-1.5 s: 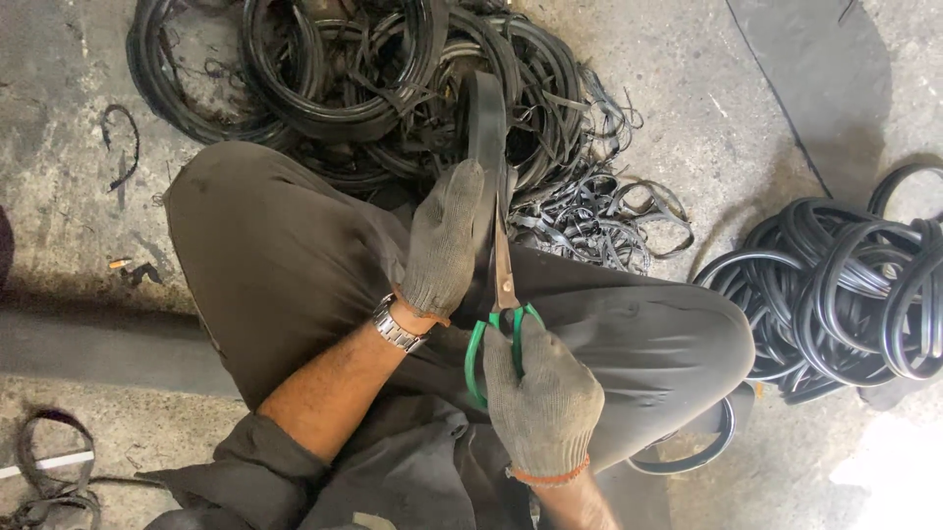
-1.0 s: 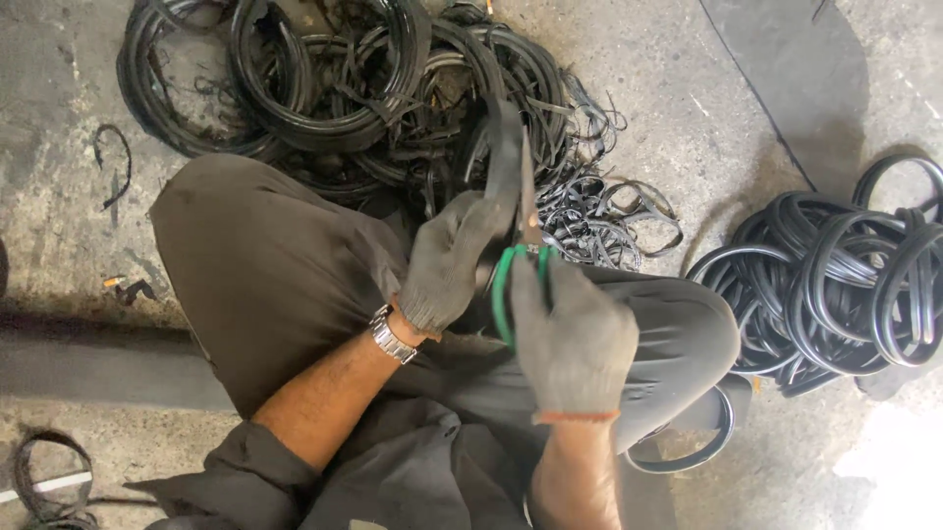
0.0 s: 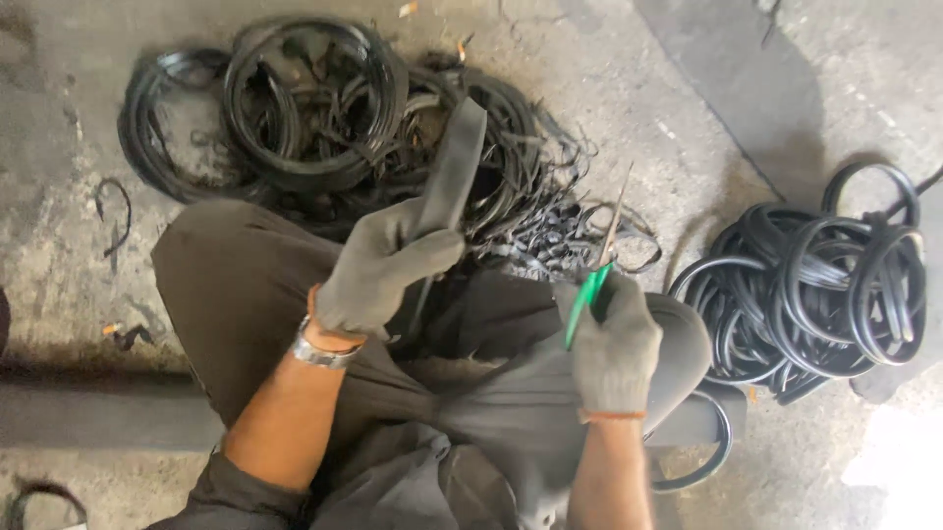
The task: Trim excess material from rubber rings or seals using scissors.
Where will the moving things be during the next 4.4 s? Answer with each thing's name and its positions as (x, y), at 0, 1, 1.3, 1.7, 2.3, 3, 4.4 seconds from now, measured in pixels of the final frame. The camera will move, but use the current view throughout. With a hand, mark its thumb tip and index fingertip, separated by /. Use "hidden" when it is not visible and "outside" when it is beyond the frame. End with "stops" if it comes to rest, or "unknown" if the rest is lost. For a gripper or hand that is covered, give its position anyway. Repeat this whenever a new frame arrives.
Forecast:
green-handled scissors: (601, 265) (666, 161) (674, 161) (569, 125) (881, 276) (880, 245) (674, 115)
black rubber ring: (446, 199) (444, 87) (458, 102) (450, 135) (751, 201) hidden (858, 240)
left hand: (453, 244)/(442, 253) (384, 71)/(391, 71) (393, 148)/(393, 139) (514, 195)/(489, 189) (510, 170)/(504, 149) (454, 194)/(439, 196) (511, 127)/(513, 121)
right hand: (568, 284)/(595, 281) (633, 171)/(644, 176) (649, 166)/(665, 183) (564, 149)/(549, 152) (861, 274)/(884, 273) (827, 238)/(813, 236) (628, 141)/(619, 137)

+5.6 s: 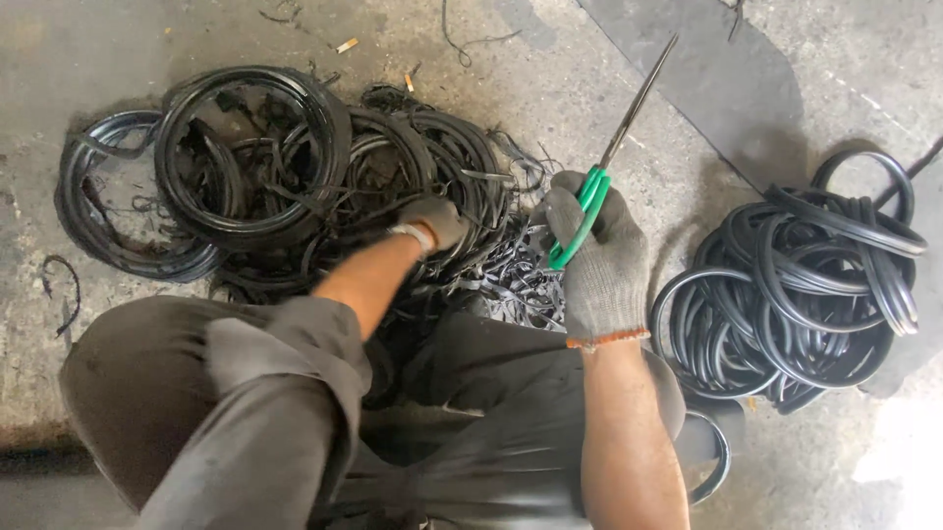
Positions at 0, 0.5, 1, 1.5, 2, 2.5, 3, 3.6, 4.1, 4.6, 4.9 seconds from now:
green-handled scissors: (601, 169) (621, 160) (593, 210) (474, 268) (514, 308) (456, 365) (662, 279) (796, 323) (537, 365) (451, 457) (442, 416)
black rubber ring: (442, 199) (439, 195) (413, 209) (351, 233) (457, 261) (472, 293) (393, 281) (54, 190) (209, 154) (266, 174) (323, 179)
left hand: (467, 219)/(448, 228) (457, 233)/(457, 237) (399, 208)/(370, 189) (448, 265)/(437, 251) (440, 296)/(412, 264) (479, 345)/(451, 283) (369, 288)/(366, 246) (61, 153)/(64, 125) outside (108, 168)/(142, 151) (254, 157)/(263, 157)
right hand: (557, 196)/(558, 183) (570, 180)/(570, 170) (552, 192)/(551, 185) (492, 252)/(511, 231) (501, 258)/(538, 255) (460, 326)/(507, 302) (620, 246)/(647, 256) (763, 294)/(792, 311) (546, 317)/(565, 286) (461, 407)/(487, 395) (447, 384)/(503, 380)

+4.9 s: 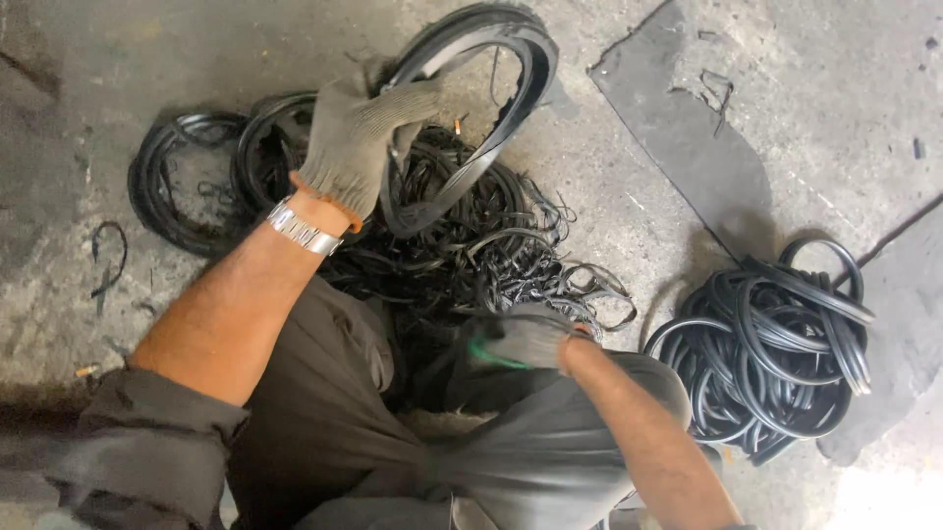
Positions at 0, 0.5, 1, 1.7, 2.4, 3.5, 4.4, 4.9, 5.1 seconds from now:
green-handled scissors: (486, 352) (489, 315) (492, 249) stops
black rubber ring: (464, 118) (441, 133) (455, 126) (507, 175) (479, 219) (539, 223) (565, 234) (514, 173) (493, 95)
left hand: (432, 92)/(428, 99) (455, 94)/(446, 88) (472, 107)/(450, 127) (520, 173)/(524, 173) (489, 229)/(472, 227) (516, 140)/(477, 159) (522, 140)/(494, 162) (442, 76)/(429, 98) (353, 12)/(361, 71)
right hand: (476, 357)/(523, 364) (480, 326)/(491, 334) (544, 304)/(516, 310) (495, 243)/(520, 216) (725, 274)/(742, 259) (605, 197)/(640, 189) (619, 219)/(604, 219) (813, 364)/(824, 361) (749, 401)/(762, 398)

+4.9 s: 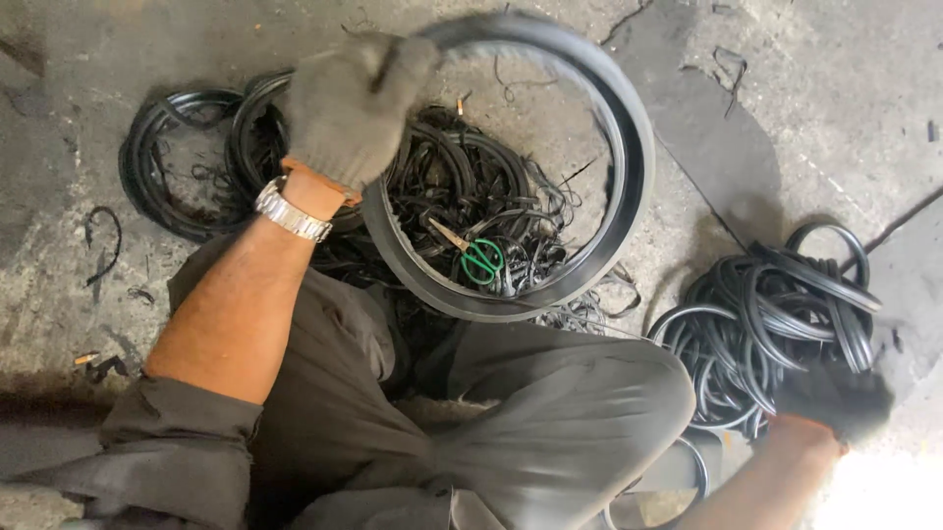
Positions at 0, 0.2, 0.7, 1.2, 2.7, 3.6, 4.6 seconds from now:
black rubber ring: (505, 166) (483, 84) (492, 108) (543, 195) (511, 221) (560, 154) (507, 200)
left hand: (427, 63)/(415, 87) outside/(340, 58) (417, 16)/(394, 9) (481, 108)/(456, 133) (446, 68)/(432, 116) (465, 74)/(461, 94) (454, 72)/(418, 123)
right hand: (805, 354)/(816, 349) (741, 389)/(753, 385) (679, 274)/(686, 266) (636, 144)/(614, 119) (892, 402)/(843, 433) (642, 212)/(684, 200) (811, 284)/(815, 287)

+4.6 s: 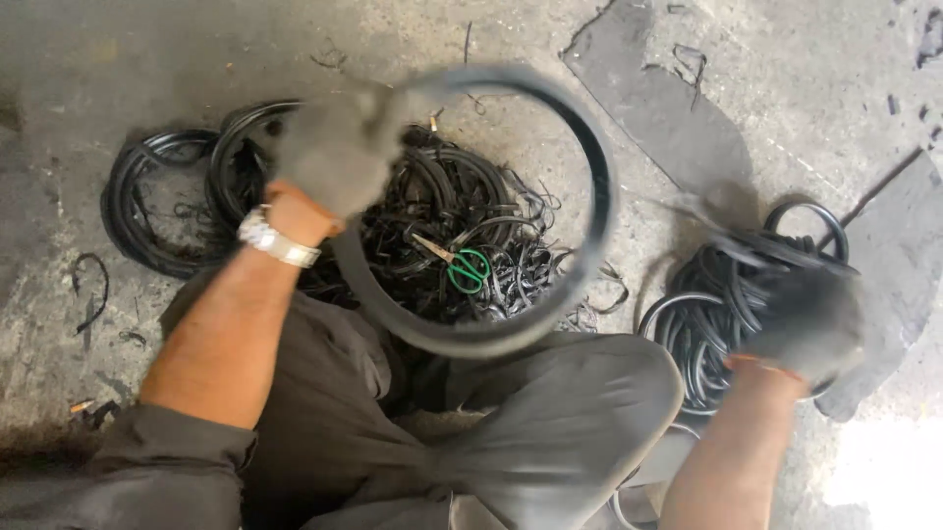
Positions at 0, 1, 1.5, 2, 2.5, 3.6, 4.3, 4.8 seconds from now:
black rubber ring: (474, 211) (475, 156) (451, 271) (423, 195) (469, 234) (377, 103) (458, 157) (441, 197)
left hand: (408, 96)/(382, 147) (406, 115)/(366, 70) (506, 213)/(503, 201) (430, 103)/(397, 98) (471, 151)/(441, 148) (245, 46)/(244, 58) (359, 59)/(356, 40) (371, 86)/(378, 83)
right hand: (782, 264)/(786, 266) (550, 217)/(573, 228) (526, 238)/(544, 250) (649, 261)/(635, 262) (475, 162)/(480, 171) (731, 317)/(729, 315) (631, 208)/(562, 237) (635, 220)/(617, 234)

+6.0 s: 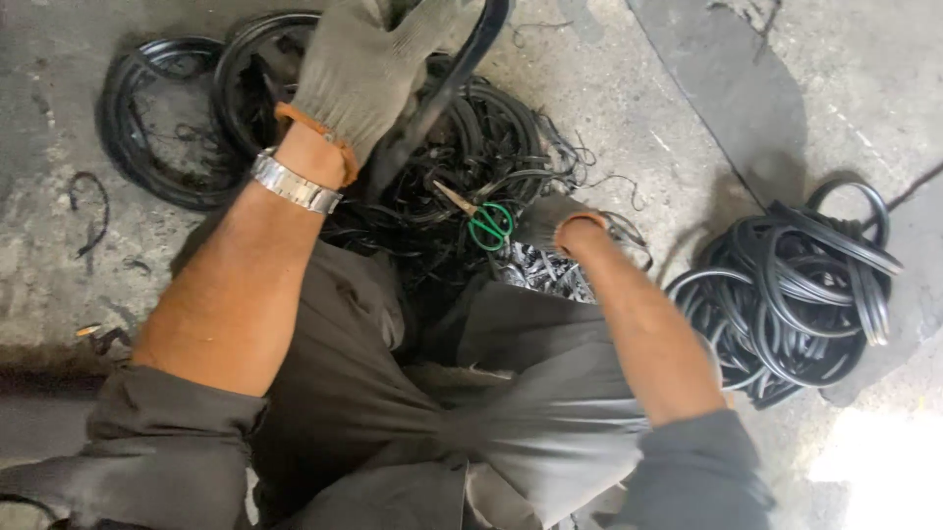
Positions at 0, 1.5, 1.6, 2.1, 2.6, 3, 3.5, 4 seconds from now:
green-handled scissors: (479, 215) (634, 120) (634, 134) (612, 164) (612, 289) (605, 362) (542, 400) (535, 377)
black rubber ring: (442, 88) (487, 125) (495, 138) (456, 167) (463, 206) (488, 227) (459, 211) (468, 200)
left hand: (459, 9)/(426, 60) (476, 64)/(502, 90) (487, 86)/(512, 104) (406, 98)/(485, 86) (421, 146)/(527, 126) (448, 167)/(542, 145) (406, 125)/(498, 116) (430, 128)/(523, 115)
right hand: (528, 228)/(537, 226) (603, 162)/(603, 162) (606, 162)/(604, 156) (594, 186)/(593, 179) (596, 317)/(602, 288) (588, 400)/(592, 366) (533, 434)/(562, 397) (525, 406)/(562, 369)

